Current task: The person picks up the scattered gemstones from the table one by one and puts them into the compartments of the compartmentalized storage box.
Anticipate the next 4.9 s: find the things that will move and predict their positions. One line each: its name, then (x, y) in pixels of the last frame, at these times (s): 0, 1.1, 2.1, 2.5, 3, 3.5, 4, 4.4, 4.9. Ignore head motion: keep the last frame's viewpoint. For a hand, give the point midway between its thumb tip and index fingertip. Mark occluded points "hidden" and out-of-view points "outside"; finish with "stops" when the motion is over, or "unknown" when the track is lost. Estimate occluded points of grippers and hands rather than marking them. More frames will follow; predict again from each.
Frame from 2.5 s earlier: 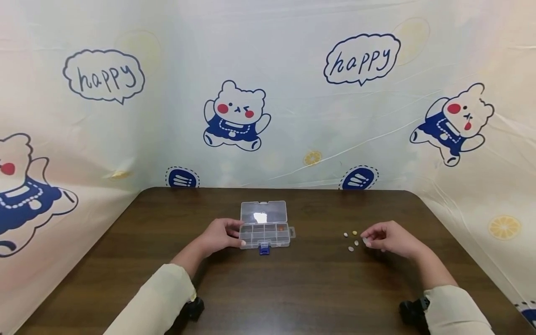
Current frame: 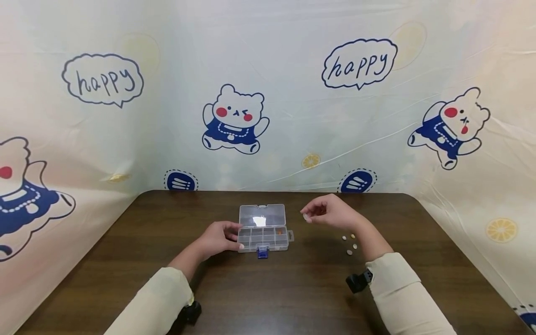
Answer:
large white gemstone: (307, 218) (292, 221) (283, 222) (280, 222) (275, 226) (272, 227) (271, 230) (270, 232) (267, 232)
right hand: (297, 219) (282, 223) (274, 224) (270, 223) (265, 225) (261, 228) (261, 231) stops

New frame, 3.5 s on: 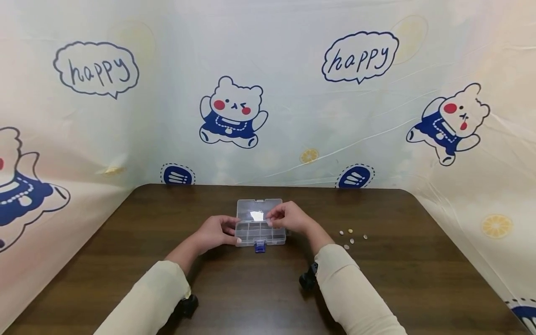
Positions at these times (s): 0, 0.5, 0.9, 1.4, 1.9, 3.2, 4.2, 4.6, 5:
right hand: (259, 223) (259, 226) (259, 226) (260, 227) (265, 225) (303, 226) (335, 226) (350, 225) (356, 226)

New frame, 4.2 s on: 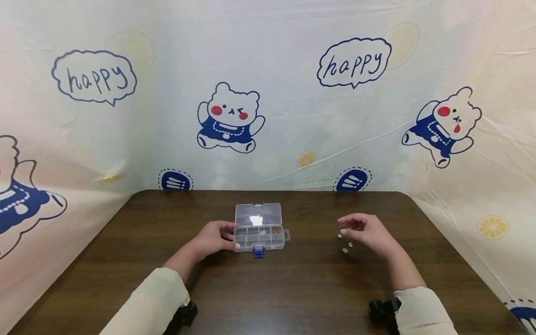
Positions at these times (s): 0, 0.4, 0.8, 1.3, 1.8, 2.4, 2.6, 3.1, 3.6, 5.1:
small pale gray gemstone: (363, 240) (363, 240) (363, 240) (363, 240) (363, 240) (363, 240) (362, 239) (361, 238) (360, 235) (327, 228)
right hand: (333, 228) (347, 228) (354, 228) (356, 232) (352, 237) (354, 240) (354, 242) (354, 242) (353, 237) (320, 229)

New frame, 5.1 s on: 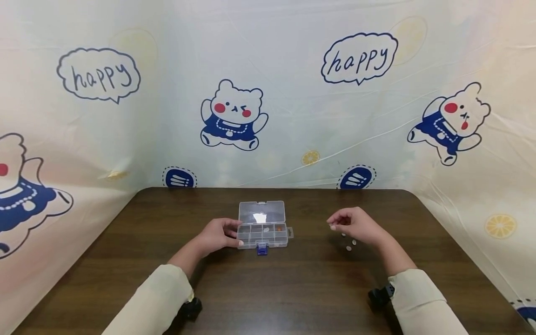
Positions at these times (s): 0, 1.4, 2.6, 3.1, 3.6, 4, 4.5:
small pale gray gemstone: (331, 226) (306, 224) (289, 224) (284, 226) (280, 229) (275, 231) (273, 233)
right hand: (323, 227) (297, 224) (280, 225) (275, 228) (271, 230) (266, 231) (264, 234)

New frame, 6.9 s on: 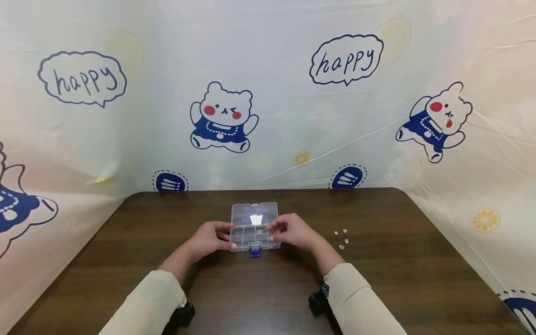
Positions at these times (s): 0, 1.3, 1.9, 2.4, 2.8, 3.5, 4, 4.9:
right hand: (261, 236) (310, 224) (330, 225) (339, 227) (338, 230) (336, 234) (335, 232) (326, 228)

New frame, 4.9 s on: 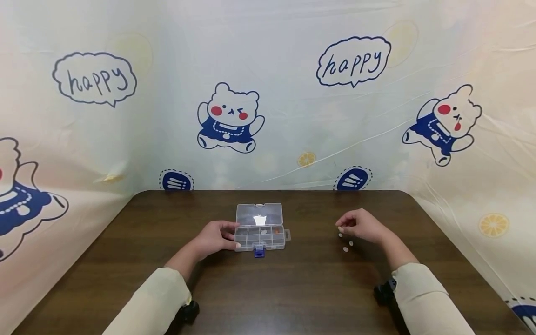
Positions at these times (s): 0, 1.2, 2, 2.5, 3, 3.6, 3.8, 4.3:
yellow gemstone: (340, 229) (321, 229) (302, 227) (294, 227) (288, 226) (281, 224) (279, 224) (273, 223)
right hand: (331, 230) (313, 231) (292, 229) (284, 228) (279, 227) (272, 225) (270, 225) (263, 224)

